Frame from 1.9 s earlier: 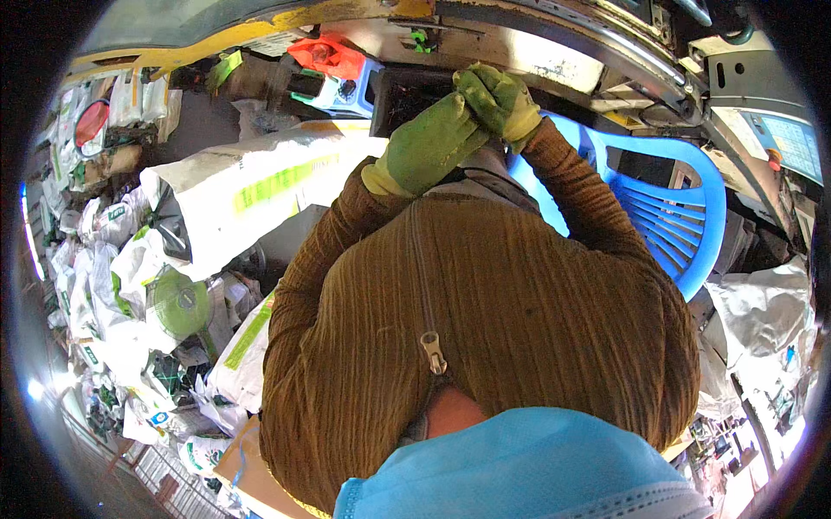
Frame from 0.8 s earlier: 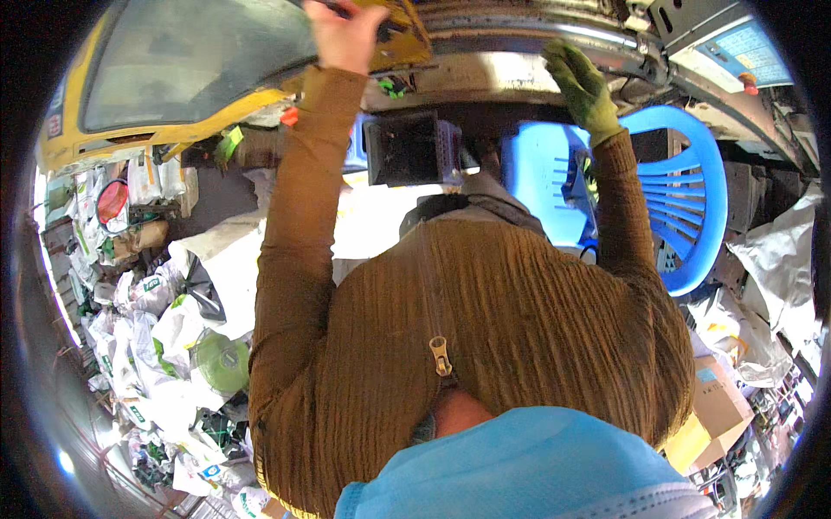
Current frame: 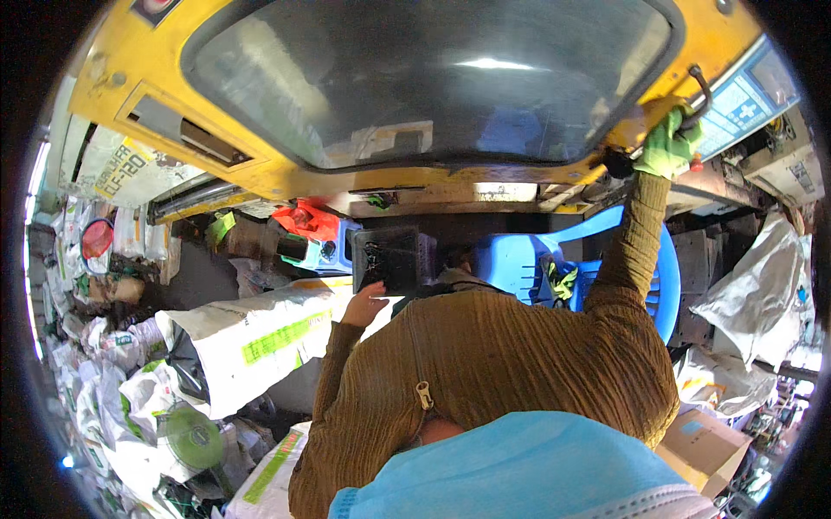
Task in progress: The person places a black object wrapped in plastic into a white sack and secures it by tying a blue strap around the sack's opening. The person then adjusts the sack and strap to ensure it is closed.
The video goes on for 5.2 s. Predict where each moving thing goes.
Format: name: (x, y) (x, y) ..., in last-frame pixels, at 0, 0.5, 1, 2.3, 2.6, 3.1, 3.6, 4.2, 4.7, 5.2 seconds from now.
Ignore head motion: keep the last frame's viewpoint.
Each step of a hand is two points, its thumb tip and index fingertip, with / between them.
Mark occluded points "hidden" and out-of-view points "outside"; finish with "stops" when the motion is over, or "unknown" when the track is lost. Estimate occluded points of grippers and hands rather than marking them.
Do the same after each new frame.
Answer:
yellow sliding machine door with window: (428, 78) (456, 105) outside stops
small black-handled knife: hidden hidden hidden hidden (395, 170) hidden hidden hidden (423, 178) (432, 227)
left hand: (390, 303)/(383, 283) (383, 305)/(377, 286) (384, 275)/(390, 278) (390, 379)/(388, 383) (423, 415)/(429, 411) (466, 406)/(468, 403) (451, 477)/(450, 477) (401, 484)/(407, 480) (312, 452)/(318, 450) (391, 480)/(392, 482)
right hand: (671, 107)/(675, 108) (689, 122)/(698, 132) (399, 289)/(387, 283) (508, 258)/(506, 250) (459, 220)/(457, 214) (410, 266)/(409, 263) (360, 359)/(357, 353) (387, 279)/(392, 277) (427, 175)/(442, 164) (443, 227)/(447, 218)

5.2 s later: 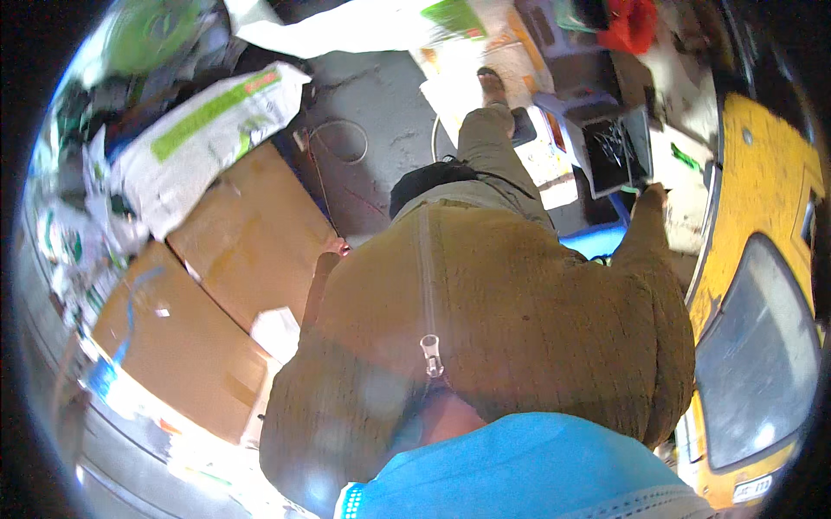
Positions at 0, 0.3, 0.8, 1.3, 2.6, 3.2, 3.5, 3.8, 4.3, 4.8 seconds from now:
small black-handled knife: (649, 191) (553, 136) (294, 80) (127, 302) (178, 246) (177, 205) (183, 257) (186, 243) (141, 284) (145, 350)
blue plastic strap: (130, 318) (130, 318) (130, 318) (130, 318) (168, 267) (182, 268) (199, 288) (219, 313) (181, 355) (190, 357)
left hand: (340, 236)/(342, 240) (385, 258)/(388, 261) (376, 222)/(379, 223) (248, 206)/(251, 206) (215, 242)/(216, 237) (181, 274)/(181, 260) (191, 318)/(182, 304) (167, 356)/(161, 342) (196, 347)/(190, 338) (209, 348)/(201, 339)
right hand: (641, 187)/(648, 189) (547, 124)/(544, 121) (290, 97)/(298, 92) (135, 318)/(122, 311) (167, 277)/(176, 272) (175, 234)/(179, 238) (189, 282)/(196, 284) (191, 266)/(197, 264) (133, 310)/(141, 314) (146, 353)/(144, 375)

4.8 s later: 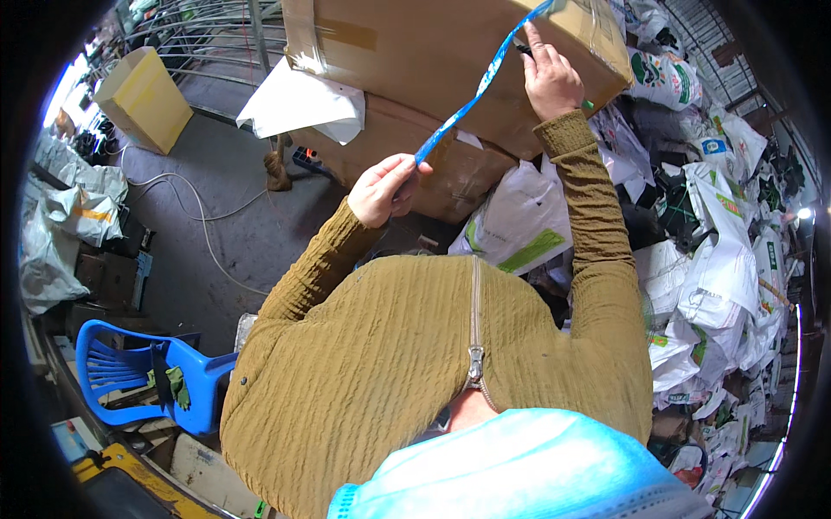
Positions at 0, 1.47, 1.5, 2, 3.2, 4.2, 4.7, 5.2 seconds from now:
small black-handled knife: (526, 52) (556, 96) (555, 101) (597, 137) (575, 157) (644, 145) (677, 161) (627, 258)
blue plastic strap: (435, 136) (542, 90) (543, 93) (482, 112) (375, 227) (400, 206) (477, 146) (589, 207)
clear plastic bag: hidden hidden hidden hidden (603, 154) (604, 141) (640, 159) (566, 267)
left hand: (407, 162)/(424, 170) (530, 121)/(528, 121) (531, 126)/(528, 125) (487, 141)/(487, 89) (329, 207)/(333, 210) (386, 206)/(388, 208) (477, 167)/(477, 165) (585, 219)/(591, 218)
right hand: (524, 58)/(528, 26) (559, 113)/(556, 72) (560, 117)/(556, 77) (578, 129)/(593, 110) (563, 161)/(574, 152) (642, 131)/(637, 136) (687, 138)/(685, 140) (620, 239)/(616, 243)

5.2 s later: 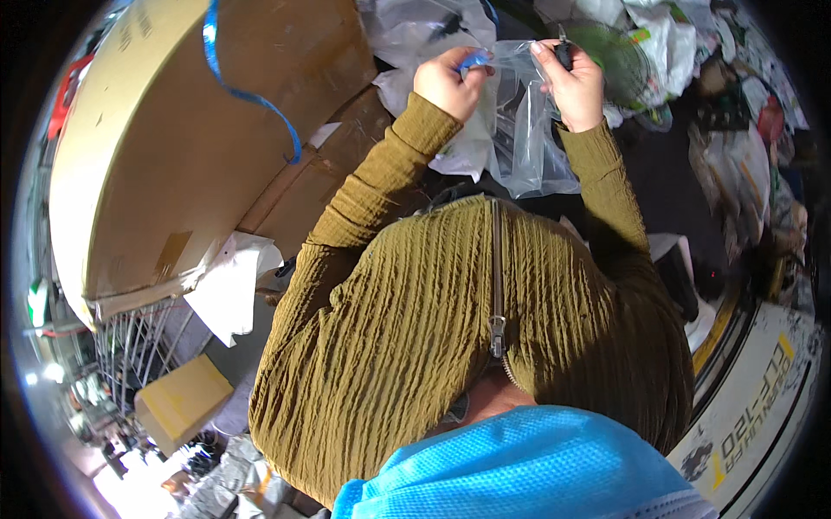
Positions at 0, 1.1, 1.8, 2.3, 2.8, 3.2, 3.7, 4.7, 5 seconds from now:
small black-handled knife: (564, 53) (557, 101) (520, 125) (516, 123) (499, 119) (534, 103) (553, 92) (457, 120) (435, 107)
blue plastic strap: (473, 61) (480, 139) (445, 102) (474, 137) (453, 115) (429, 132) (404, 142) (415, 156) (386, 169)
clear plastic bag: (526, 123) (517, 166) (472, 165) (470, 174) (467, 167) (485, 159) (488, 159) (418, 168) (419, 166)
left hand: (483, 69)/(486, 57) (487, 130)/(500, 124) (476, 109)/(475, 111) (458, 141)/(473, 122) (464, 125)/(454, 114) (444, 137)/(437, 138) (421, 142)/(414, 145) (432, 161)/(423, 165) (400, 166)/(392, 169)
right hand: (535, 46)/(536, 50) (546, 103)/(549, 91) (502, 130)/(504, 118) (490, 130)/(495, 121) (481, 125)/(475, 108) (516, 103)/(515, 95) (538, 94)/(544, 78) (437, 131)/(424, 108) (422, 118)/(401, 100)

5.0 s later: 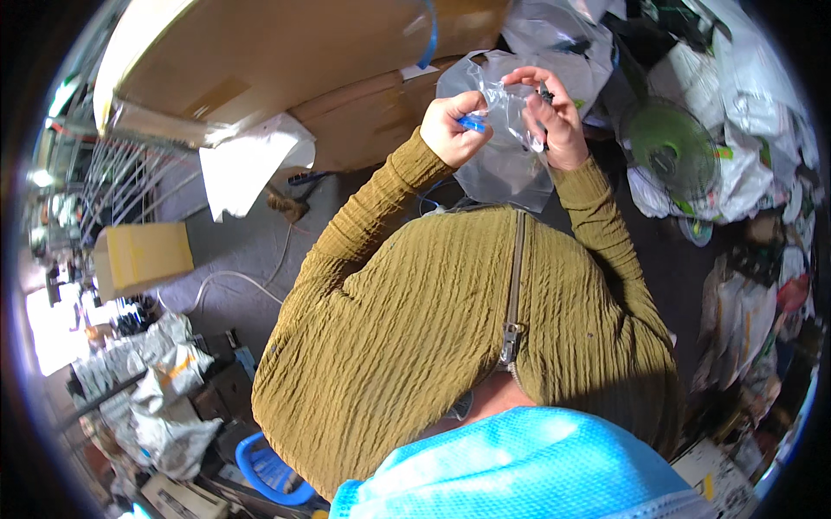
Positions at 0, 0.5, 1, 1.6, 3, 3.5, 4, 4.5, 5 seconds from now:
small black-handled knife: (544, 96) (443, 114) (395, 142) (411, 130) (467, 75) (427, 114) (469, 116) (564, 93) (631, 204)
blue plastic strap: (470, 123) (385, 163) (341, 198) (388, 174) (330, 214) (318, 204) (403, 188) (371, 118) (588, 190)
clear plastic bag: (500, 136) (421, 158) (389, 204) (412, 185) (412, 179) (384, 175) (414, 139) (463, 104) (611, 174)
left hand: (483, 127)/(475, 126) (407, 160)/(395, 165) (364, 186)/(325, 193) (388, 179)/(376, 170) (336, 189)/(344, 200) (338, 197)/(317, 191) (408, 176)/(397, 181) (402, 109)/(388, 118) (586, 186)/(611, 159)
right hand: (530, 97)/(517, 75) (422, 123)/(420, 102) (378, 153)/(368, 145) (389, 151)/(385, 149) (439, 90)/(439, 73) (409, 128)/(408, 116) (449, 138)/(455, 124) (528, 104)/(552, 106) (614, 193)/(624, 195)

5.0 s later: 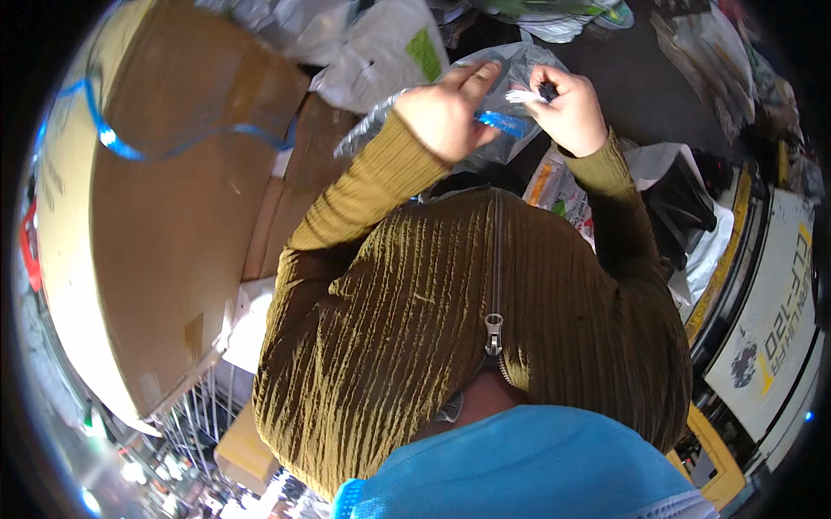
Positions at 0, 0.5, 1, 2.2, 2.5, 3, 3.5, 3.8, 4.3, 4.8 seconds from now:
small black-handled knife: (548, 91) (689, 189) (716, 247) (644, 251) (629, 251) (643, 266) (696, 289) (689, 276) (678, 259) (679, 252)
blue plastic strap: (501, 123) (621, 177) (672, 154) (616, 95) (615, 94) (602, 108) (618, 153) (614, 204) (596, 159) (619, 208)
clear plastic bag: (506, 91) (664, 172) (708, 197) (675, 221) (680, 224) (674, 226) (673, 225) (680, 223) (667, 217) (673, 212)
white woven sack with green stripe: (662, 221) (662, 221) (662, 221) (662, 221) (662, 221) (662, 221) (673, 223) (654, 202) (652, 220) (642, 209)
left hand: (496, 120)/(493, 76) (636, 156)/(630, 150) (689, 166)/(686, 153) (675, 168)/(680, 175) (686, 195)/(684, 179) (696, 197)/(689, 189) (711, 191)/(710, 179) (658, 212)/(644, 192) (690, 181)/(689, 168) (652, 217)/(675, 191)
right hand: (524, 96)/(535, 89) (662, 170)/(678, 189) (697, 216)/(703, 237) (631, 241)/(633, 245) (626, 244)/(635, 242) (645, 251)/(646, 268) (698, 276)/(691, 275) (702, 212)/(706, 215) (679, 254)/(683, 261) (672, 254)/(681, 242)

